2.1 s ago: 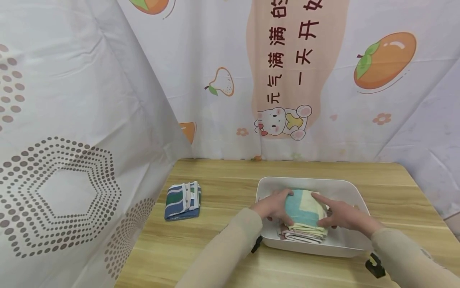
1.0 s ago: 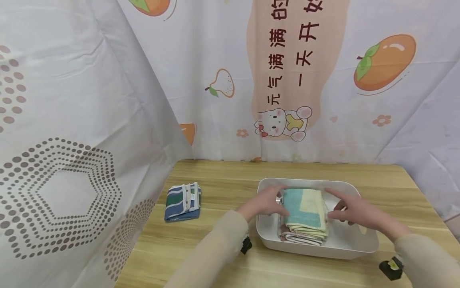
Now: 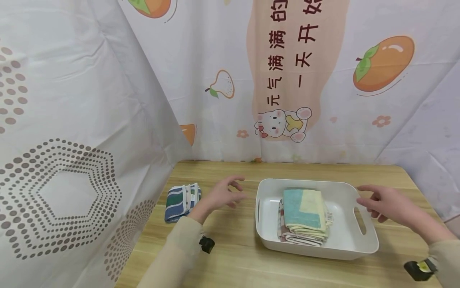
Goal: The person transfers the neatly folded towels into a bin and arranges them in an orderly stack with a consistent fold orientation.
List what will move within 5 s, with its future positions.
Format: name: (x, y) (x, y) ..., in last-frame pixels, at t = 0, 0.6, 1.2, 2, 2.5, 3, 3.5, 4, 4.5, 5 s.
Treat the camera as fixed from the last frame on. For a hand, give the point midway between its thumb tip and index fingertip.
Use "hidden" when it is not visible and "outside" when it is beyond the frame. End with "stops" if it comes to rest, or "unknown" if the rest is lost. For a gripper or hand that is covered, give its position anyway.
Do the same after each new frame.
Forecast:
blue, green and white striped folded towels: (183, 202) (183, 202) (183, 202) (183, 202) (183, 202) (184, 202) (185, 202) (192, 205) (199, 208) (205, 211)
left hand: (246, 189) (220, 190) (202, 189) (179, 191) (170, 193) (169, 199) (173, 202) (180, 203) (186, 205) (191, 203)

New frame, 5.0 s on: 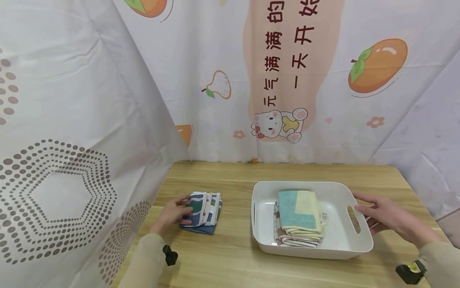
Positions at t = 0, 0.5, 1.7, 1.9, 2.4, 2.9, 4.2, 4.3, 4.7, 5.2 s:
blue, green and white striped folded towels: (201, 212) (201, 212) (202, 212) (201, 212) (202, 212) (204, 212) (207, 211) (207, 210) (210, 204) (215, 193)
left hand: (188, 204) (180, 198) (183, 206) (184, 207) (186, 211) (187, 213) (191, 208) (192, 206) (194, 200) (199, 189)

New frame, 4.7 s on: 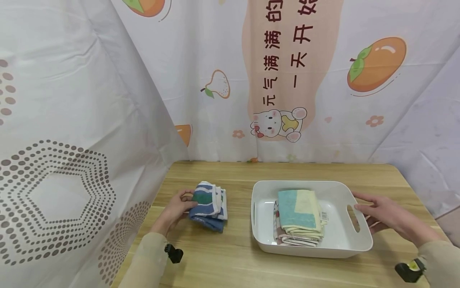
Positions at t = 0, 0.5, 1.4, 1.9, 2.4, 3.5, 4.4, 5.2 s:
blue, green and white striped folded towels: (209, 204) (214, 193) (225, 181) (233, 174) (240, 171) (269, 178) (283, 189) (286, 197)
left hand: (193, 199) (198, 188) (209, 178) (216, 171) (223, 166) (256, 172) (275, 181) (278, 189)
right hand: (356, 202) (355, 202) (351, 201) (355, 202) (363, 189) (315, 175) (297, 174) (294, 177)

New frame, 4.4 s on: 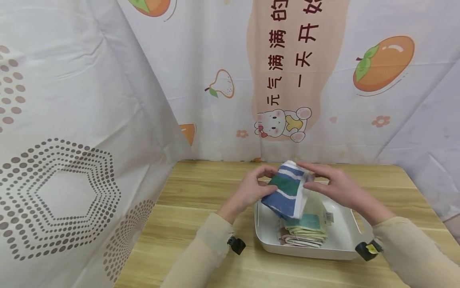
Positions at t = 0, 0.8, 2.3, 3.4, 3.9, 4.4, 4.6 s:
blue, green and white striped folded towels: (287, 190) (290, 198) (289, 201) (287, 191) (287, 189) (290, 192) (293, 194)
left hand: (278, 182) (282, 189) (289, 186) (276, 174) (272, 171) (274, 175) (276, 177)
right hand: (301, 174) (298, 177) (295, 186) (303, 181) (305, 182) (311, 179) (314, 178)

